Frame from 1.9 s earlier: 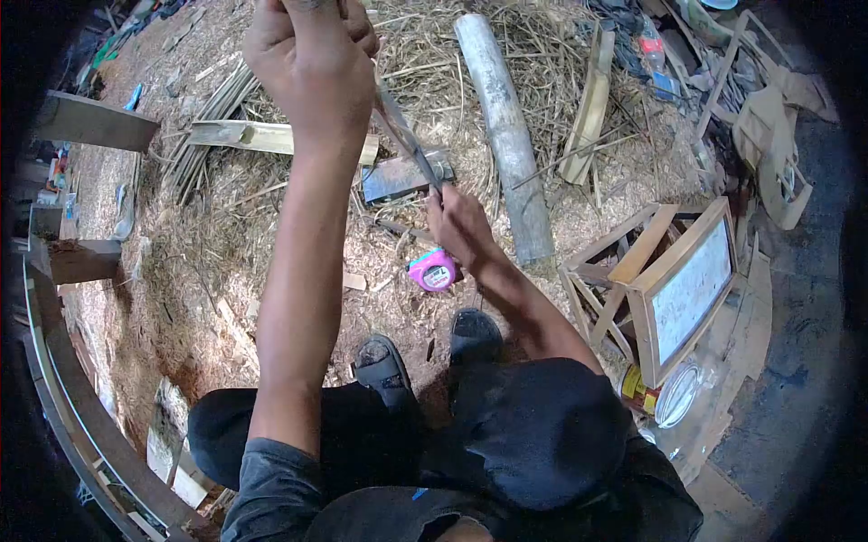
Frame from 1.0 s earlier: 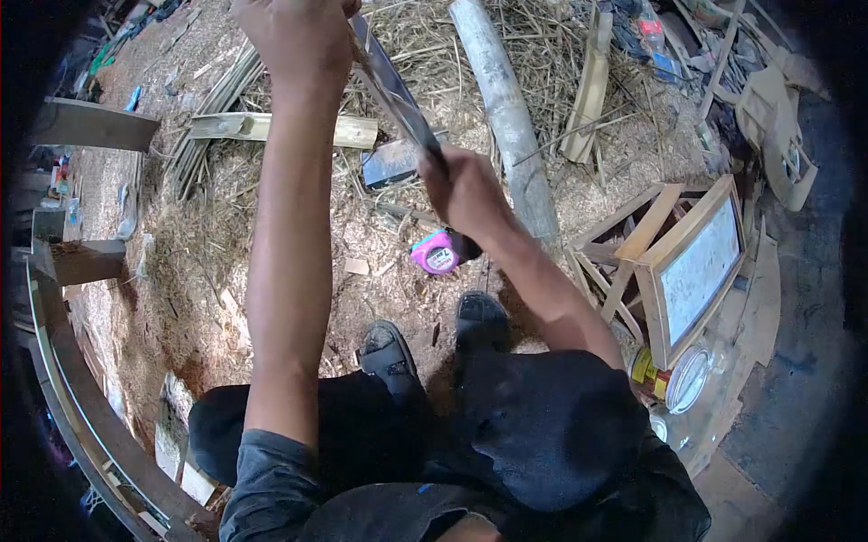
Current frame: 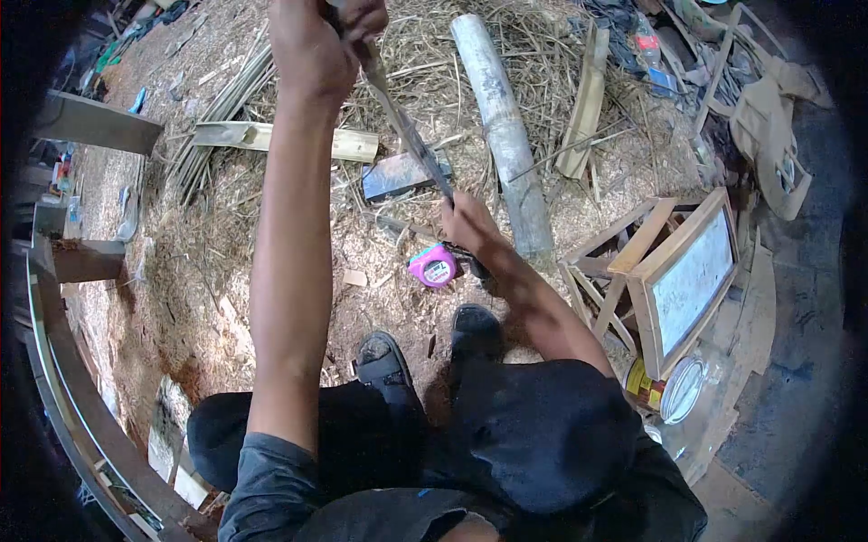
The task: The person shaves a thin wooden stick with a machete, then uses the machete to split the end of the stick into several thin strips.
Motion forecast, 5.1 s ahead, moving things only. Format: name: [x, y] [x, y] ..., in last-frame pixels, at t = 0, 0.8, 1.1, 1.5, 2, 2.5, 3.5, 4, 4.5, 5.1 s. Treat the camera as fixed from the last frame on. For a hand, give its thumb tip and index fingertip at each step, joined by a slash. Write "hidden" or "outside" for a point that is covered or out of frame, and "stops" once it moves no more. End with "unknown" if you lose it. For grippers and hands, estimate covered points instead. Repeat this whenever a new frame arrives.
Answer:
machete with black handle: [431, 165] [438, 170] [413, 127] [416, 147] [414, 145] [433, 168] [388, 148] [399, 152] [411, 147] [426, 162]
thin bamboo stick: [370, 65] [371, 77] [376, 78] [376, 96] [356, 85] [371, 86] [324, 82] [314, 84] [348, 92] [331, 83]
left hand: outside/[331, 6] [323, 20]/[364, 56] [334, 24]/[366, 57] [341, 43]/[376, 69] [299, 32]/[344, 63] [322, 34]/[365, 63] [261, 76]/[330, 92] [260, 78]/[325, 92] [288, 88]/[357, 104] [275, 80]/[340, 97]
right hand: [444, 199]/[450, 208] [443, 199]/[453, 210] [419, 169]/[424, 184] [425, 180]/[431, 190] [432, 179]/[434, 193] [440, 196]/[443, 206] [410, 200]/[415, 198] [413, 190]/[416, 197] [419, 181]/[423, 194] [432, 192]/[437, 207]

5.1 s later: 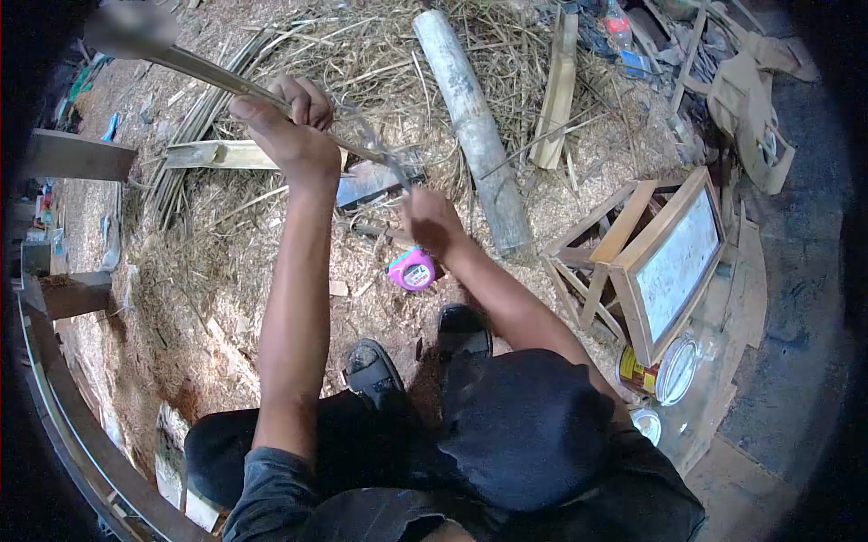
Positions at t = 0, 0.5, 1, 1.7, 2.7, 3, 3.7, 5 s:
machete with black handle: [395, 167] [402, 171] [380, 149] [381, 154] [400, 162] [409, 174] [414, 183] [423, 93]
thin bamboo stick: [282, 104] [300, 102] [309, 100] [297, 95] [323, 74] [322, 77] [327, 92] [316, 71]
left hand: [224, 110]/[294, 116] [246, 86]/[297, 108] [246, 105]/[310, 117] [235, 102]/[301, 117] [263, 53]/[323, 85] [266, 31]/[321, 71] [276, 40]/[323, 78] [319, 114]/[318, 86]
right hand: [403, 197]/[410, 211] [410, 198]/[415, 213] [396, 185]/[402, 200] [397, 195]/[404, 202] [411, 191]/[422, 203] [414, 211]/[427, 211] [421, 221]/[426, 220] [440, 154]/[454, 158]

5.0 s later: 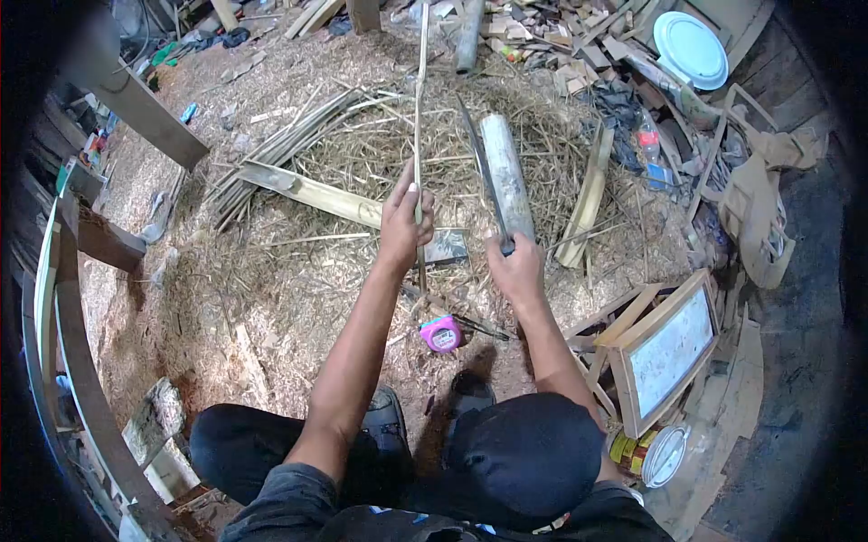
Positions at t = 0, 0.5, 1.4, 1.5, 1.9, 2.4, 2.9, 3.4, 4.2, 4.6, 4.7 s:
machete with black handle: [488, 190] [361, 170] [354, 175] [394, 119] [405, 114] [323, 212] [340, 169] [347, 157] [350, 161] [339, 166] [324, 203]
thin bamboo stick: [418, 152] [395, 115] [363, 174] [377, 162] [380, 173] [353, 168] [348, 176] [351, 177] [355, 183] [335, 189] [339, 178]
left hand: [415, 186]/[414, 163] [378, 182]/[396, 161] [349, 231]/[363, 199] [353, 232]/[370, 201] [356, 225]/[375, 197] [336, 215]/[356, 201] [341, 218]/[361, 201] [341, 218]/[360, 197] [342, 218]/[358, 187] [323, 220]/[341, 191] [326, 218]/[341, 193]
right hand: [492, 238]/[501, 243] [443, 176]/[456, 171] [410, 168]/[424, 169] [438, 149]/[447, 152] [436, 152]/[455, 163] [382, 206]/[393, 205] [404, 199]/[418, 198] [401, 182]/[416, 179] [406, 188]/[414, 191] [397, 190]/[406, 183] [383, 217]/[396, 210]

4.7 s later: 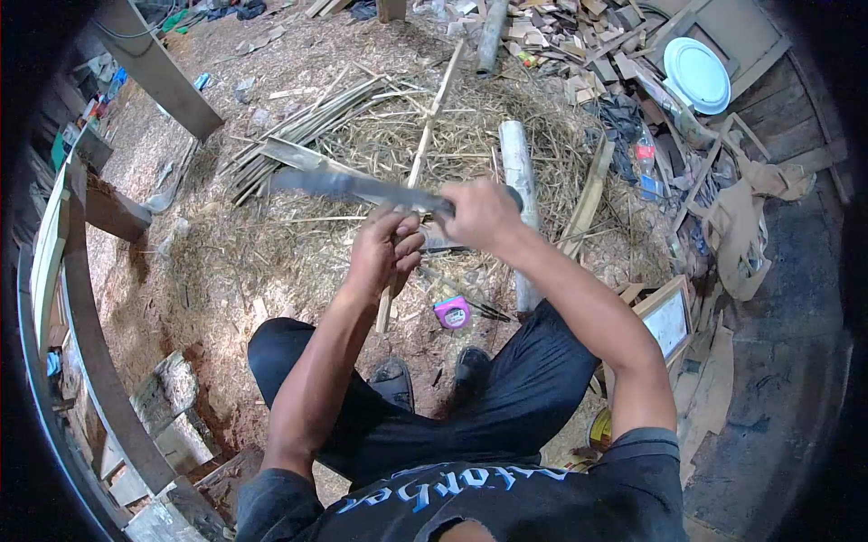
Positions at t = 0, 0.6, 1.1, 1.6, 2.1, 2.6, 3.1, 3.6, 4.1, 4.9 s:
machete with black handle: [391, 194] [444, 124] [390, 200] [401, 179] [393, 192] [434, 142] [426, 144] [374, 206] [387, 186] [385, 198]
thin bamboo stick: [414, 176] [431, 182] [418, 171] [425, 186] [421, 177] [423, 197] [419, 196] [406, 181] stops
left hand: [402, 209]/[411, 189] [417, 215]/[433, 202] [409, 206]/[417, 217] [419, 211]/[430, 214] [411, 211]/[407, 216] [413, 221]/[424, 202] [410, 224]/[419, 204] [397, 210]/[405, 211] [404, 203]/[409, 190] [394, 201]/[409, 188]
right hand: [443, 212]/[452, 206] [480, 162]/[491, 165] [443, 204]/[453, 199] [454, 198]/[460, 196] [450, 199]/[455, 195] [473, 170]/[482, 172] [460, 175]/[470, 176] [428, 219]/[436, 214] [440, 207]/[450, 209] [439, 209]/[447, 209]

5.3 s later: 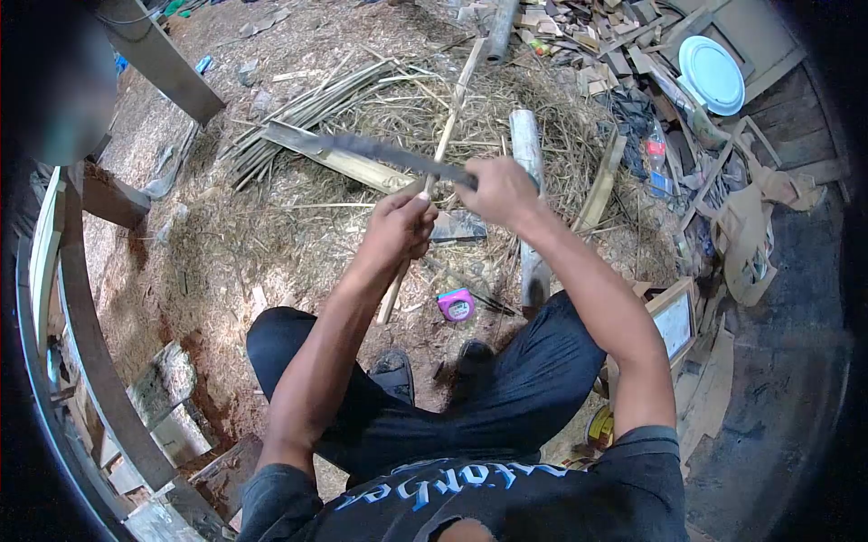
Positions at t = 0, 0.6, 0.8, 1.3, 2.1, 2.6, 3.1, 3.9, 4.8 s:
machete with black handle: [418, 163] [393, 192] [420, 145] [400, 187] [439, 131] [441, 132] [401, 176] [448, 125] [451, 98]
thin bamboo stick: [431, 179] [421, 174] [420, 185] [425, 167] [431, 189] [426, 187] [416, 167] [438, 193] [427, 167]
left hand: [427, 198]/[436, 197] [421, 202]/[429, 194] [417, 212]/[428, 204] [422, 203]/[425, 225] [425, 229]/[430, 208] [421, 219]/[428, 228] [415, 211]/[421, 217] [429, 223]/[439, 232] [432, 196]/[438, 187]
right hand: [463, 188]/[473, 187] [446, 208]/[453, 204] [471, 166]/[479, 171] [458, 193]/[466, 189] [485, 164]/[493, 165] [483, 157]/[493, 163] [449, 180]/[462, 179] [488, 166]/[496, 172] [455, 152]/[456, 130]

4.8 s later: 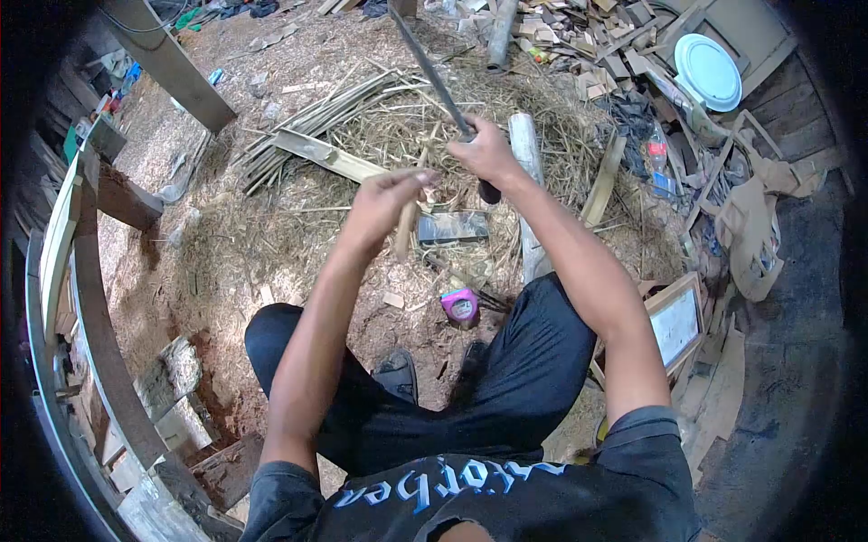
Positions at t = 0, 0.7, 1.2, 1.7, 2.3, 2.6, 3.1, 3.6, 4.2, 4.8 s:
machete with black handle: [443, 98] [444, 142] [478, 138] [460, 188] [450, 201] [454, 203] [452, 210] [454, 233] [463, 199] [463, 220]
thin bamboo stick: [423, 163] [441, 136] [433, 150] [446, 180] [446, 199] [446, 194] [442, 169] [457, 165] [451, 167] [460, 172]
left hand: [424, 181]/[431, 176] [436, 76]/[444, 99] [419, 56]/[442, 74] [442, 68]/[450, 106] [440, 83]/[452, 121] [430, 85]/[441, 124] [440, 130]/[449, 159] [457, 140]/[457, 166] [434, 127]/[442, 155] [453, 133]/[457, 158]
right hand: [449, 146]/[450, 127] [428, 160]/[436, 168] [484, 160]/[490, 169] [467, 214]/[466, 202] [452, 227]/[457, 215] [456, 216]/[458, 219] [455, 230]/[456, 228] [458, 250]/[462, 244] [468, 223]/[470, 223] [472, 242]/[472, 244]

